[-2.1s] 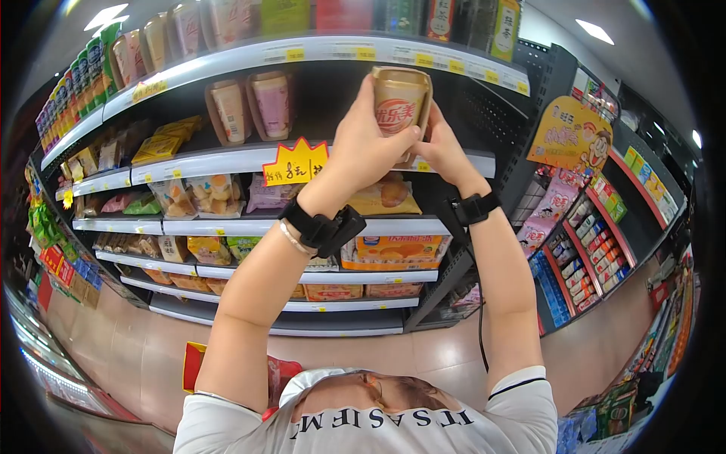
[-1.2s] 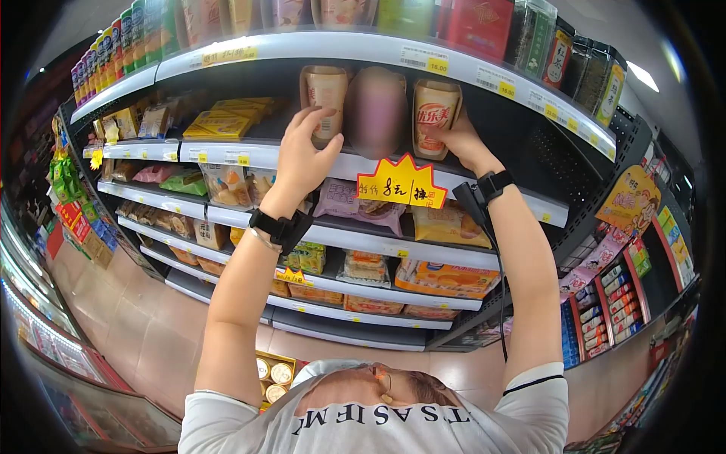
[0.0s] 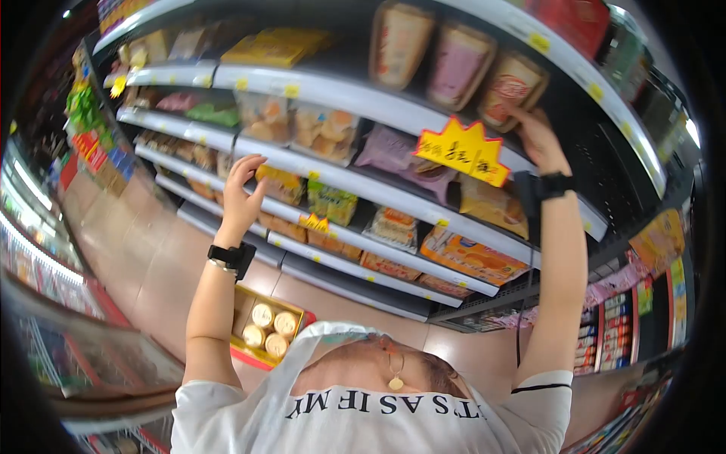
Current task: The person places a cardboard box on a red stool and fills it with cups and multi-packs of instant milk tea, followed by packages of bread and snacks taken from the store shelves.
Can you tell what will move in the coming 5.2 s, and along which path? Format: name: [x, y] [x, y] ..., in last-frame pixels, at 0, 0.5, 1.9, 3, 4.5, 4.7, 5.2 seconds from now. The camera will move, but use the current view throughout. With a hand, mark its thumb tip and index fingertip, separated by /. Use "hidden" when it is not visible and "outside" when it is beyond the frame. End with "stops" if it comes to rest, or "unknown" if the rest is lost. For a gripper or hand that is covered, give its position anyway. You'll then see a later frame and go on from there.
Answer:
cream and orange milk tea cup: [253, 335] [253, 335] [234, 325] [303, 290] [609, 189] [590, 158] [551, 120]
purple milk tea cup: [262, 314] [262, 314] [262, 314] hidden [249, 314] [243, 314] [254, 300]
left hand: [264, 179]/[263, 159] [221, 327]/[215, 316] [242, 332]/[224, 325] [283, 259]/[294, 278] [257, 325]/[239, 302] [249, 326]/[228, 304] [259, 313]/[231, 293]
right hand: [506, 102]/[503, 93] [531, 167]/[541, 147] [540, 164]/[552, 157] [295, 291]/[301, 282] [597, 195]/[615, 186] [567, 168]/[592, 152] [549, 129]/[562, 118]

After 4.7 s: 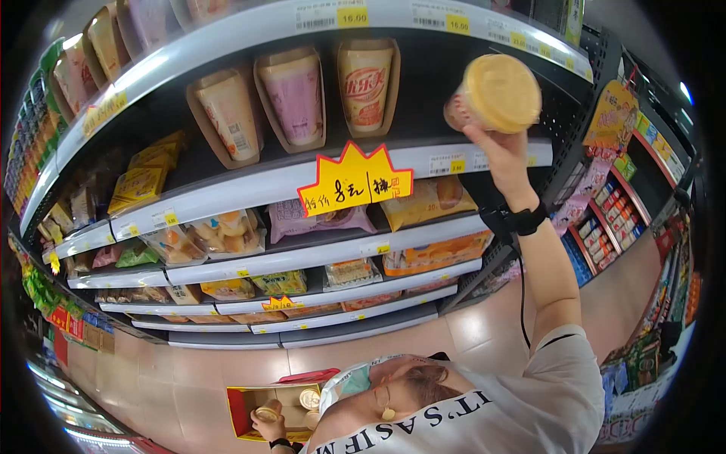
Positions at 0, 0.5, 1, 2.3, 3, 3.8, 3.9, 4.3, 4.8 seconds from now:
cream and orange milk tea cup: [493, 98] [431, 83] [427, 89] stops
purple milk tea cup: [269, 412] [264, 403] [308, 362] [532, 121] [473, 89] [470, 88] [471, 87] [468, 93] [468, 93]
left hand: [281, 419]/[251, 410] [276, 411]/[242, 407] [314, 383]/[272, 363] [409, 276]/[402, 260] [365, 351]/[357, 344] [381, 366]/[372, 359] [382, 371]/[373, 365] [354, 422]/[344, 420] [314, 429]/[299, 426]
right hand: [471, 129]/[491, 92] [430, 98]/[441, 74] [440, 99]/[433, 79] [561, 125]/[536, 118] [490, 99]/[480, 79] [495, 102]/[478, 84] [500, 100]/[482, 80] [515, 196]/[524, 166] [436, 311]/[428, 287]

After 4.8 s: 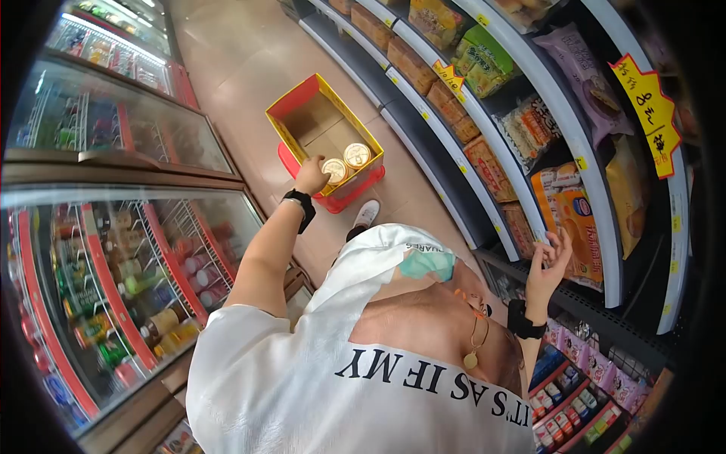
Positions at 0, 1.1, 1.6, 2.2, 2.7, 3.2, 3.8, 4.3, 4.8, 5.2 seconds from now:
yellow milk tea cup: [334, 171] [325, 140] [384, 137] [503, 216] [553, 301] [600, 306] hidden hidden hidden hidden
yellow milk tea cup: [356, 155] [356, 155] [358, 155] [360, 154] [362, 155] [335, 138] [445, 144] [530, 217] [556, 243] [607, 277]
left hand: [329, 174]/[322, 158] [323, 120]/[322, 129] [379, 107]/[404, 121] [345, 167]/[359, 140] [356, 168]/[365, 143] [332, 148]/[329, 119] [429, 155]/[426, 105] [512, 234]/[532, 170] [542, 264]/[568, 191] [611, 299]/[630, 220]
right hand: [540, 247]/[563, 228] [489, 227]/[509, 207] [387, 158]/[387, 147] [499, 228]/[499, 221] [558, 309]/[549, 298] [591, 310]/[592, 298] unknown

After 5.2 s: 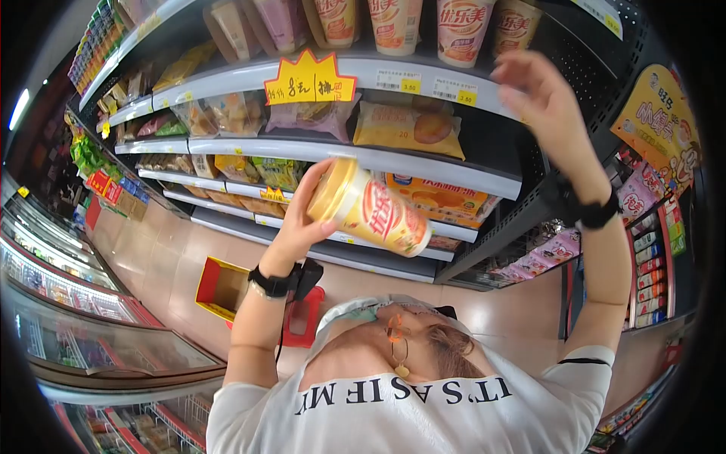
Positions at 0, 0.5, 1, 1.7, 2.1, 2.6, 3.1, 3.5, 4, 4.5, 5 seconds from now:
yellow milk tea cup: [370, 208] [419, 220] [553, 58] [528, 43] [529, 44] [529, 45] [529, 45] [529, 45] hidden hidden hidden
yellow and red cardboard box: [229, 291] [229, 291] [229, 291] [229, 291] [229, 291] [229, 291] [229, 291] [229, 291] [229, 291] [237, 293] [242, 269]
red plastic stool: [299, 317] [299, 317] [299, 317] [299, 317] [299, 317] [299, 317] [299, 317] [299, 317] [299, 317] [188, 310] [191, 290]
left hand: [339, 223]/[333, 161] [375, 218]/[399, 146] [315, 244]/[316, 232] [305, 308]/[305, 306] [303, 320]/[303, 319] [310, 363]/[308, 366] [298, 383]/[295, 385] [276, 408]/[276, 409] [260, 415]/[260, 416] [286, 420]/[285, 420] [236, 391]/[237, 393]
right hand: [500, 95]/[502, 63] [434, 223]/[412, 206] [562, 73]/[556, 55] [526, 43]/[534, 36] [525, 45]/[533, 37] [503, 139]/[519, 101] [376, 277]/[371, 252] [334, 319]/[332, 302] [257, 296]/[275, 299] [273, 297]/[277, 303] [279, 277]/[282, 281]

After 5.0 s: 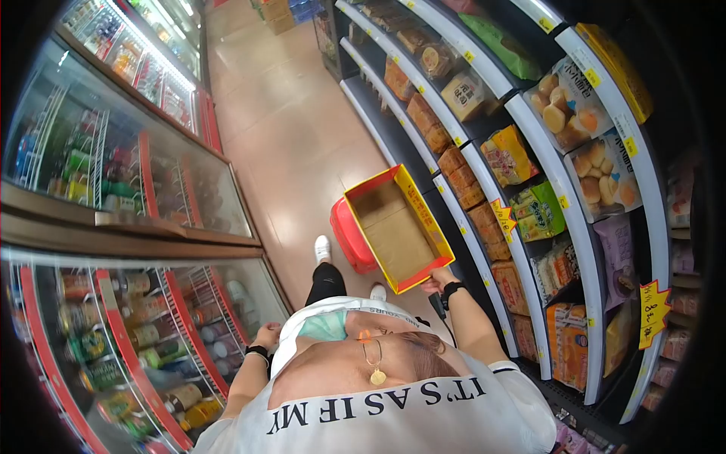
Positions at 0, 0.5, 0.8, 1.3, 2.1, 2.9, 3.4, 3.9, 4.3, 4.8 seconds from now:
yellow and red cardboard box: [398, 228] [398, 225] [390, 213] [395, 217] [396, 180] [411, 118] stops
red plastic stool: [354, 236] [346, 208] [343, 193] [362, 176] [370, 143] [399, 120] stops
stack of flat yellow snack boxes: [616, 73] [616, 73] [616, 73] [616, 73] [616, 73] [616, 73] [619, 69] [622, 80] [624, 63] [613, 45]
left hand: [282, 328]/[278, 325] [232, 206]/[232, 205] [225, 178]/[225, 178] [239, 134]/[239, 137] [380, 26]/[391, 31] outside outside/[463, 3] outside outside outside
right hand: [426, 272]/[423, 274] [414, 278]/[426, 280] [389, 230]/[407, 228] [377, 175]/[393, 175] [385, 179]/[387, 185] [644, 86]/[662, 119] [634, 76]/[642, 100] [635, 85]/[637, 101] [642, 61]/[645, 75] [623, 37]/[642, 56]

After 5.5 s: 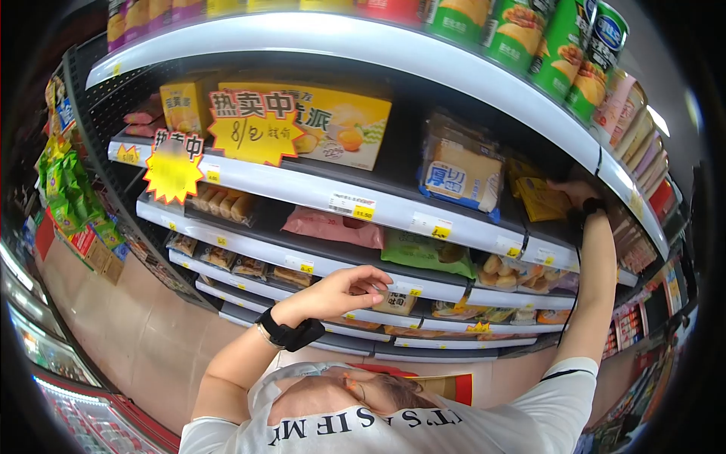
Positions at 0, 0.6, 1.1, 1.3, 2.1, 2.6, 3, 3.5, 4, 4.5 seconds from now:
stack of flat yellow snack boxes: [539, 192] [538, 194] [538, 194] [545, 199] [554, 208] [560, 213] [575, 276] [431, 348] [378, 373] [395, 398]
left hand: [382, 301]/[390, 285] [385, 301]/[392, 284] [388, 300]/[395, 284] [396, 299]/[403, 282] [416, 305]/[424, 290] [429, 318]/[438, 302] [452, 345]/[471, 301] [416, 363]/[435, 333] [372, 357]/[382, 351] [389, 387]/[398, 379]
right hand: [550, 182]/[555, 168] [533, 176]/[539, 159] [525, 172]/[524, 151] [540, 181]/[534, 159] [559, 213]/[551, 172] [566, 236]/[573, 198] [590, 290]/[605, 272] [420, 372]/[453, 353] [400, 400]/[406, 395] [406, 417]/[405, 415]

